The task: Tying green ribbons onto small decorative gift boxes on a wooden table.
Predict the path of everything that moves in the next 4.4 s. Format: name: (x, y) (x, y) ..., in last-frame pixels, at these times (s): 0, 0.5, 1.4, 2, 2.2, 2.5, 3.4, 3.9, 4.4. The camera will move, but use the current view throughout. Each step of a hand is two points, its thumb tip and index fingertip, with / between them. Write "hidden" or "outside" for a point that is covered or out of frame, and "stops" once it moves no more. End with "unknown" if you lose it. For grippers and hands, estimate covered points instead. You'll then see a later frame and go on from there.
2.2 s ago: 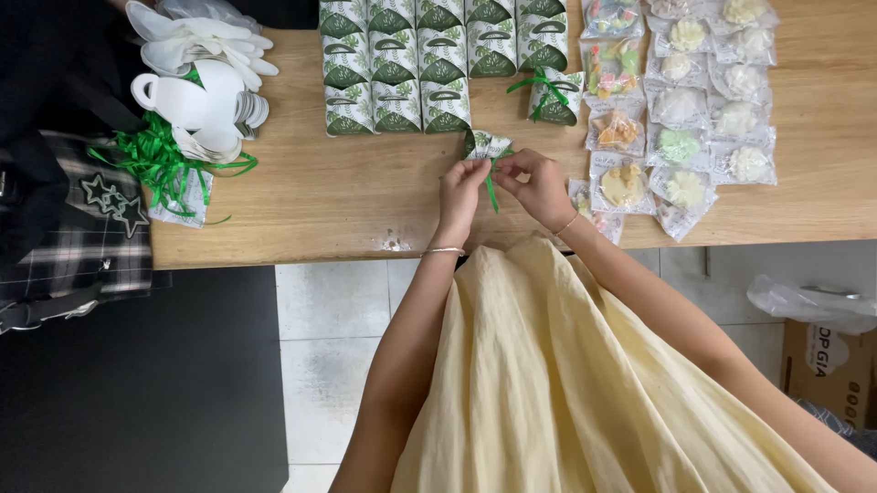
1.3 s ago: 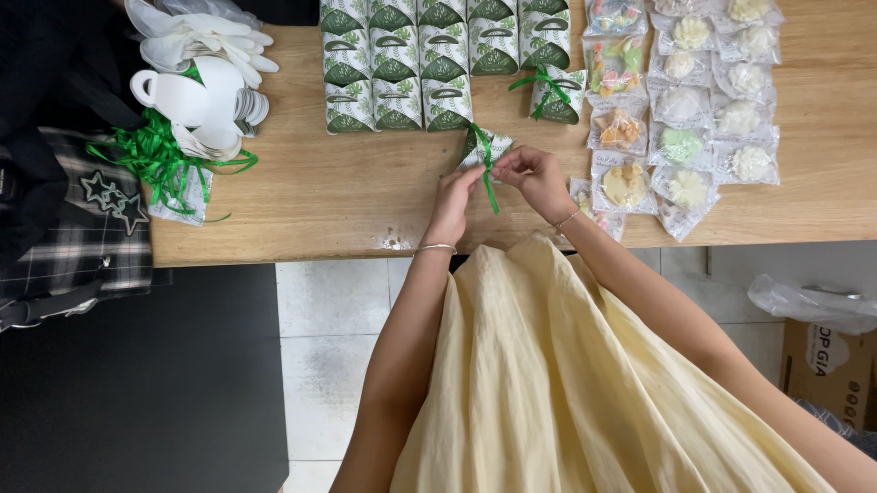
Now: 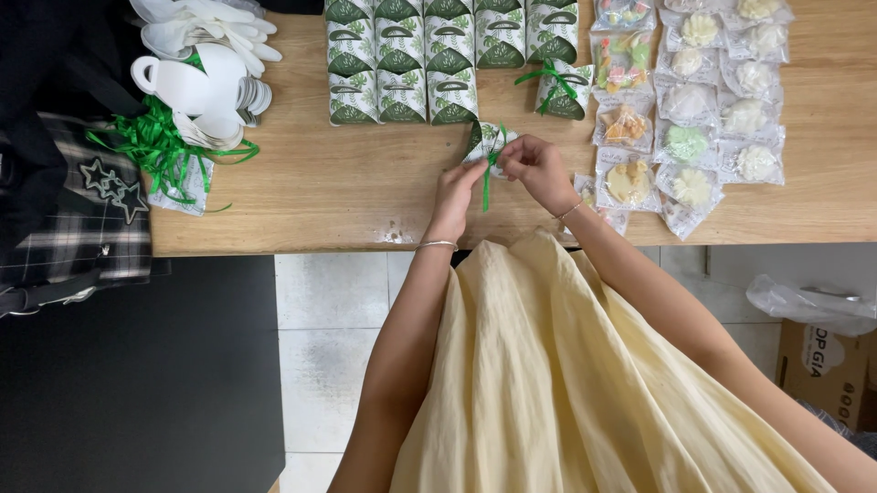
green satin ribbon: (491, 160) (496, 162) (499, 158) (496, 160) (496, 160) (496, 162) (499, 164) (509, 158) (498, 154)
left hand: (483, 163)/(490, 163) (486, 165)/(492, 168) (495, 169)/(487, 161) (493, 169)/(489, 167) (493, 170)/(490, 167) (494, 171)/(489, 168) (494, 176)/(486, 172) (495, 196)/(479, 172) (491, 175)/(486, 171)
right hand: (504, 163)/(502, 156) (501, 168)/(508, 164) (506, 159)/(503, 151) (508, 163)/(503, 157) (506, 164)/(502, 158) (504, 166)/(504, 161) (509, 155)/(514, 145) (528, 152)/(509, 133) (539, 121)/(543, 110)

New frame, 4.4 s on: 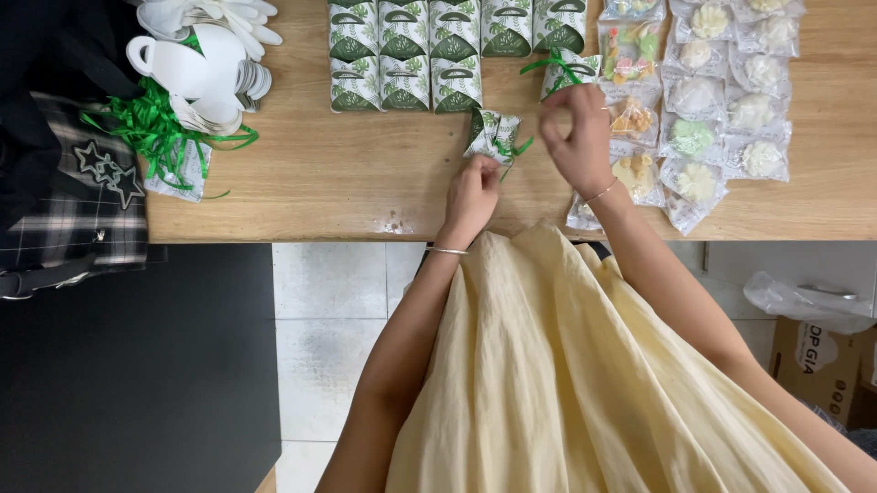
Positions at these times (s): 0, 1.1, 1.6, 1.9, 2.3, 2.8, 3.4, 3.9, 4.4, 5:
green and white leaf-patterned gift box: (492, 137) (509, 132) (506, 130) (507, 132) (506, 133) (503, 131) stops
green satin ribbon: (506, 149) (513, 142) (510, 137) (505, 142) (506, 146) (508, 135) (499, 130) stops
left hand: (498, 170)/(493, 166) (499, 145)/(490, 147) (489, 148)/(481, 146) (487, 157)/(492, 157) (486, 155)/(492, 155) (492, 141)/(497, 136) (495, 141)/(489, 140) (492, 139)/(479, 123) (498, 141)/(488, 135) (495, 137)/(488, 129)
right hand: (548, 116)/(553, 105) (533, 145)/(535, 142) (528, 151)/(542, 139) (520, 152)/(541, 145) (519, 158)/(521, 159) (520, 144)/(519, 139) (505, 133)/(508, 126) (509, 136)/(501, 130) (508, 137)/(511, 128) (519, 147)/(500, 132)

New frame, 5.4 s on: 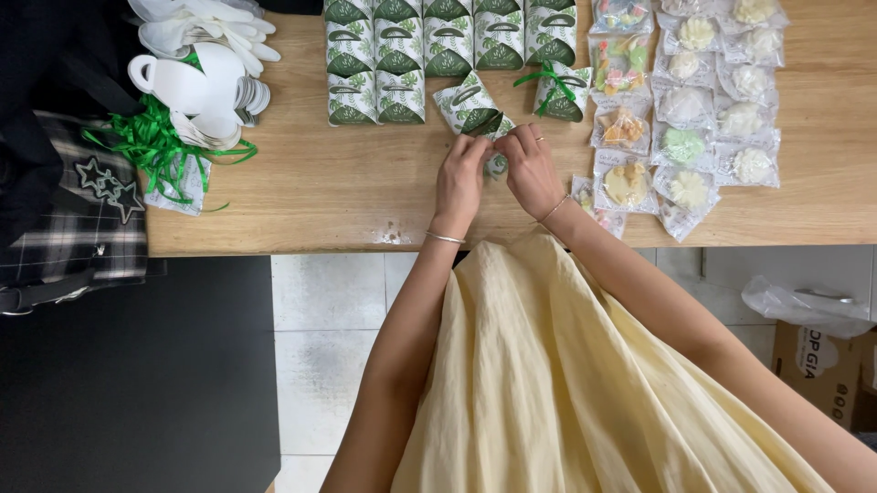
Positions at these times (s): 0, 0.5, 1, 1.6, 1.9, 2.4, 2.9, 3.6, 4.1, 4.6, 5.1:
green and white leaf-patterned gift box: (493, 144) (499, 140) (498, 141) (494, 146) (494, 147) (494, 146) (494, 147) (524, 124) (523, 97) (501, 116) (501, 116)
green satin ribbon: (492, 147) (505, 156) (503, 151) (502, 150) (500, 150) (496, 149) (493, 149) (528, 94) (517, 74) (500, 109) (500, 109)
left hand: (484, 153)/(489, 145) (497, 157)/(497, 156) (494, 156)/(497, 156) (485, 159)/(479, 155) (482, 160)/(473, 155) (477, 151)/(467, 159) (451, 184)/(449, 180) (451, 203)/(447, 203) (454, 203)/(448, 202) (455, 208)/(454, 204) (247, 145)/(224, 140)
right hand: (512, 158)/(498, 145) (523, 168)/(519, 162) (508, 162)/(510, 153) (516, 154)/(520, 149) (517, 152)/(521, 146) (515, 152)/(523, 143) (530, 133)/(522, 116) (545, 91)/(545, 91) (533, 63)/(526, 67) (560, 73)/(557, 69) (589, 148)/(584, 141)

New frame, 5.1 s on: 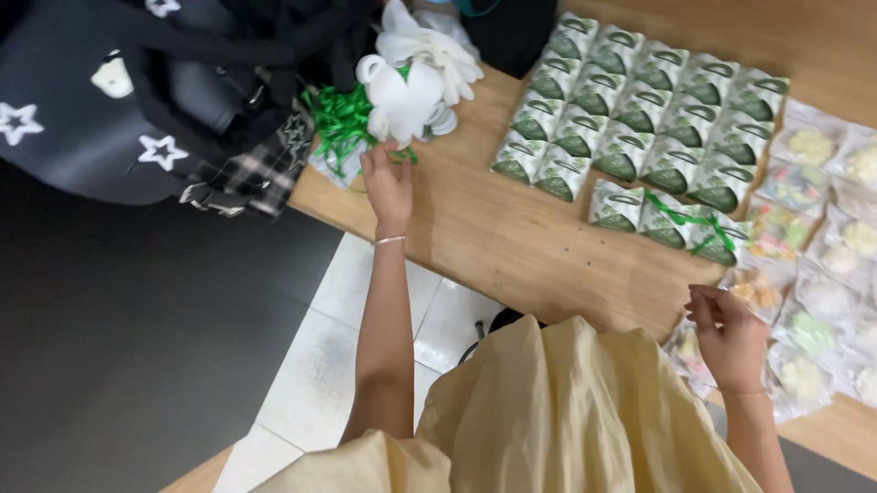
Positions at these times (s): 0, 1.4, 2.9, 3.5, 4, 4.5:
green and white leaf-patterned gift box: (617, 207) (617, 207) (582, 243) (584, 243) (581, 242) (600, 243)
green satin ribbon: hidden (477, 272) (579, 311) (574, 310) (586, 305) (604, 250)
left hand: (407, 160)/(394, 148) (556, 345)/(562, 332) (561, 220)/(561, 217) (569, 224)/(570, 222) (570, 214)/(563, 215) (571, 158)/(560, 160)
right hand: (694, 298)/(691, 290) (551, 323)/(549, 292) (595, 246)/(591, 254) (592, 247)/(588, 254) (590, 239)/(583, 243) (621, 276)/(611, 273)

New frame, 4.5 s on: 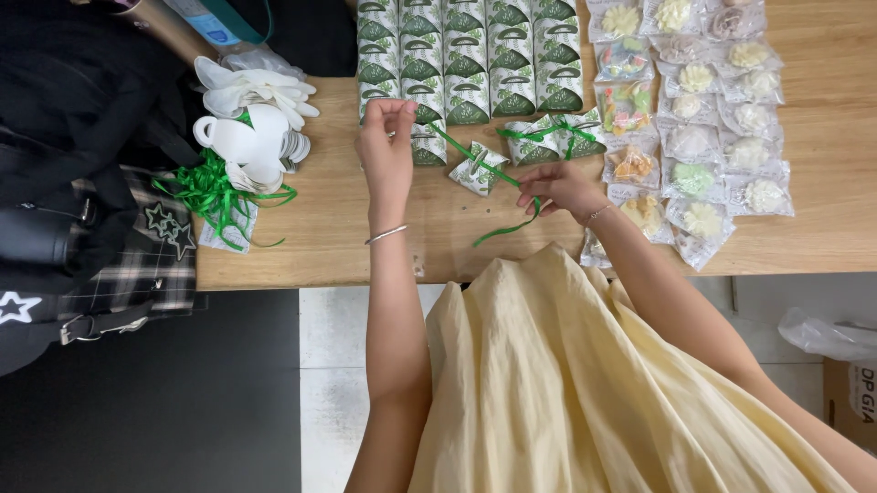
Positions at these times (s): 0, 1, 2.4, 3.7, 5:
green satin ribbon: (496, 171) (479, 160) (479, 139) (489, 160) (486, 173)
left hand: (411, 104)/(405, 111) (449, 87)/(442, 92) (497, 134)/(489, 98) (482, 146)/(474, 138) (470, 246)/(470, 240)
right hand: (530, 185)/(521, 187) (514, 157)/(498, 142) (491, 140)/(484, 147) (494, 157)/(492, 144) (506, 85)/(511, 98)

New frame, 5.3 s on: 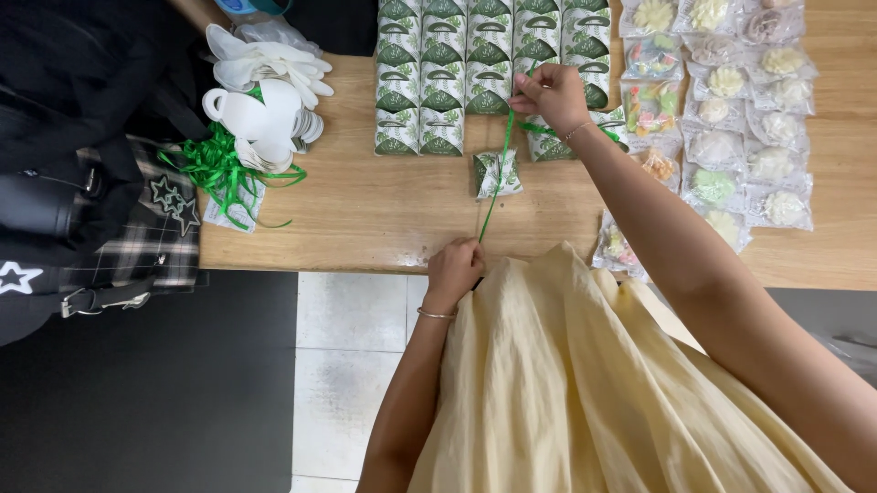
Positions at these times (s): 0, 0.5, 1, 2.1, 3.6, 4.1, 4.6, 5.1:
green and white leaf-patterned gift box: (496, 174) (487, 166) (486, 186) (502, 190) (503, 192) (500, 192) (496, 192) (491, 194)
green satin ribbon: (500, 170) (484, 169) (484, 183) (504, 192) (498, 185) (492, 189) (497, 202) (488, 205)
left hand: (476, 256)/(477, 256) (435, 230)/(426, 222) (486, 203)/(471, 166) (486, 191)/(478, 196) (496, 191)/(487, 189) (490, 192)/(480, 180) (494, 205)/(491, 196) (493, 208)/(479, 202)
right hand: (518, 74)/(520, 90) (523, 104)/(544, 115) (503, 196)/(490, 164) (523, 203)/(529, 197) (506, 185)/(503, 179) (502, 192)/(498, 185) (502, 203)/(497, 199) (495, 211)/(489, 202)

